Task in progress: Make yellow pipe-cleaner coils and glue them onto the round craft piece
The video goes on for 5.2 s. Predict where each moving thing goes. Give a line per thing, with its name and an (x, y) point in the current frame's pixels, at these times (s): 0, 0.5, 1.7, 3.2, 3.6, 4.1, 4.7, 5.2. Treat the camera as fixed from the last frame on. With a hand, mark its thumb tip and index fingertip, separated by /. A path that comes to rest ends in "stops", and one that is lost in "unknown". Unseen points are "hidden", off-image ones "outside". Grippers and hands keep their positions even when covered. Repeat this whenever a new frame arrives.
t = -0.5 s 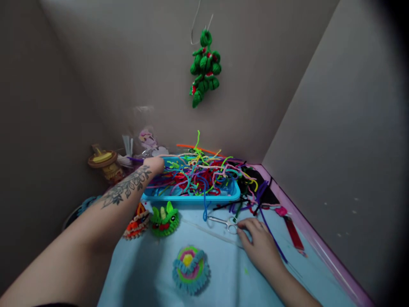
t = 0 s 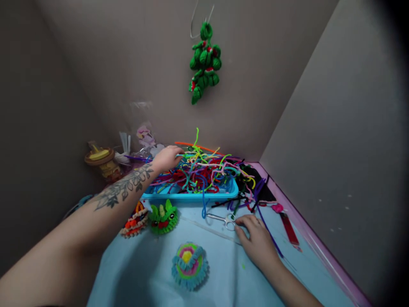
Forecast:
yellow pipe cleaner: hidden hidden hidden hidden hidden (154, 163) (172, 157) (158, 146)
left hand: (180, 159)/(182, 156) (169, 182)/(175, 180) (167, 173)/(166, 176) (182, 169)/(180, 165) (173, 157)/(171, 155) (174, 163)/(175, 162) (177, 156)/(175, 156) (143, 141)/(143, 143)

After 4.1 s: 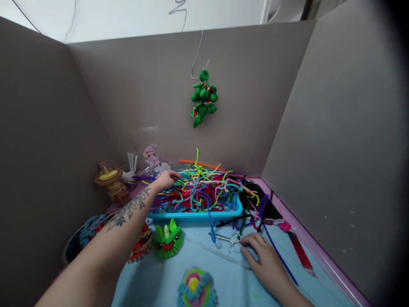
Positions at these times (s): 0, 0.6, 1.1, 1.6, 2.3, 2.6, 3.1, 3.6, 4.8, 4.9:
yellow pipe cleaner: (160, 181) (176, 174) (164, 164) (170, 167) (132, 165) (120, 272) outside outside outside outside
left hand: (179, 181)/(180, 179) (181, 173)/(179, 174) (150, 161)/(150, 162) (151, 164)/(150, 166) (174, 183)/(171, 179) (187, 267)/(180, 259) outside outside outside outside
right hand: (244, 247)/(241, 247) (244, 248)/(240, 247) (244, 249)/(240, 247) (244, 248)/(241, 247) (245, 247)/(242, 245) (248, 279)/(240, 277) outside outside outside outside

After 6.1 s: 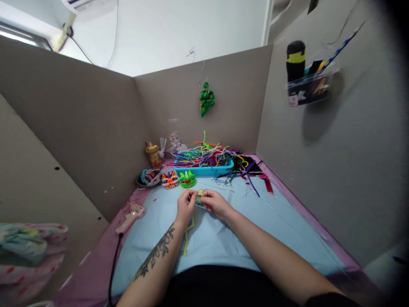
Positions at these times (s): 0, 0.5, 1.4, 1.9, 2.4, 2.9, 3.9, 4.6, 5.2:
right hand: (200, 198)/(203, 200) (207, 195)/(204, 198) (205, 197)/(203, 201) (204, 197)/(200, 194) (206, 196)/(205, 198) (207, 188)/(205, 189) (205, 191)/(206, 196) (206, 197)/(204, 198) (202, 192)/(205, 197)

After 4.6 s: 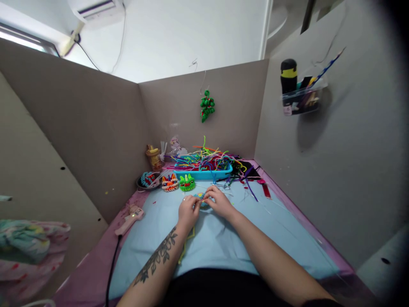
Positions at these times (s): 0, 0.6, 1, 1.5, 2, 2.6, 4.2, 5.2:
right hand: (205, 200)/(203, 201) (202, 195)/(205, 200) (204, 192)/(204, 195) (205, 199)/(203, 199) (203, 195)/(203, 200) (207, 198)/(202, 197) (205, 197)/(204, 196) (203, 194)/(204, 200)

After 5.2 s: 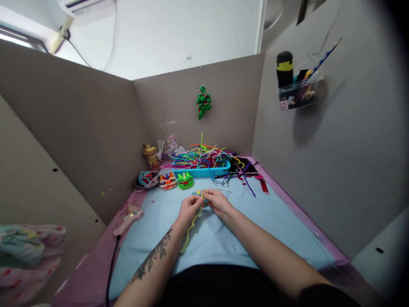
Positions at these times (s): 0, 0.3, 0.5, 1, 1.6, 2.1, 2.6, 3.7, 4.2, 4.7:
yellow pipe cleaner: (192, 223) (189, 222) (192, 221) (193, 219) (193, 222) (179, 213) (179, 217) (187, 203) (188, 202) (174, 204)
small metal scissors: (221, 182) (221, 182) (221, 182) (221, 182) (221, 182) (221, 182) hidden (199, 208) (199, 206) (183, 210)
left hand: (205, 198)/(204, 202) (204, 199)/(202, 205) (206, 200)/(205, 204) (206, 201)/(206, 205) (206, 203)/(204, 203) (184, 191)/(183, 193) (188, 194)/(188, 196) (185, 204)/(187, 206) (184, 205)/(187, 205) (171, 206)/(173, 208)
right hand: (201, 192)/(202, 197) (203, 193)/(203, 194) (203, 195)/(205, 198) (204, 191)/(205, 195) (203, 190)/(204, 195) (222, 181)/(223, 180) unknown

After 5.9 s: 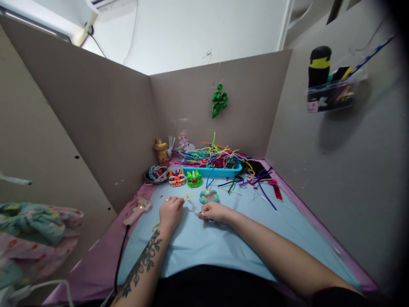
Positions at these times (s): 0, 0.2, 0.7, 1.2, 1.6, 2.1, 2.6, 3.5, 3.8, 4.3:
yellow pipe cleaner: (157, 225) (157, 225) (157, 223) (156, 223) (155, 222) (155, 222) (156, 223) (170, 212) stops
small yellow pipe-cleaner coil: hidden hidden hidden hidden hidden (185, 228) (185, 228) (192, 204) (205, 197) (206, 196)
small metal scissors: (197, 209) (196, 209) (196, 209) (195, 209) (195, 209) (201, 203) (236, 182) (231, 182) stops
left hand: (182, 202)/(184, 204) (182, 202)/(184, 204) (183, 201)/(184, 203) (182, 202)/(184, 203) (182, 202)/(184, 203) (180, 202)/(182, 205) (181, 202)/(182, 205) (197, 198)/(193, 198) (206, 198)/(202, 196) (209, 200)/(204, 197)
right hand: (197, 218)/(205, 221) (197, 217)/(204, 221) (198, 219)/(205, 222) (197, 218)/(205, 222) (196, 218)/(204, 222) (200, 214)/(201, 215) (233, 181)/(235, 186) (231, 184)/(231, 179) (209, 197)/(205, 193) (205, 200)/(205, 199)

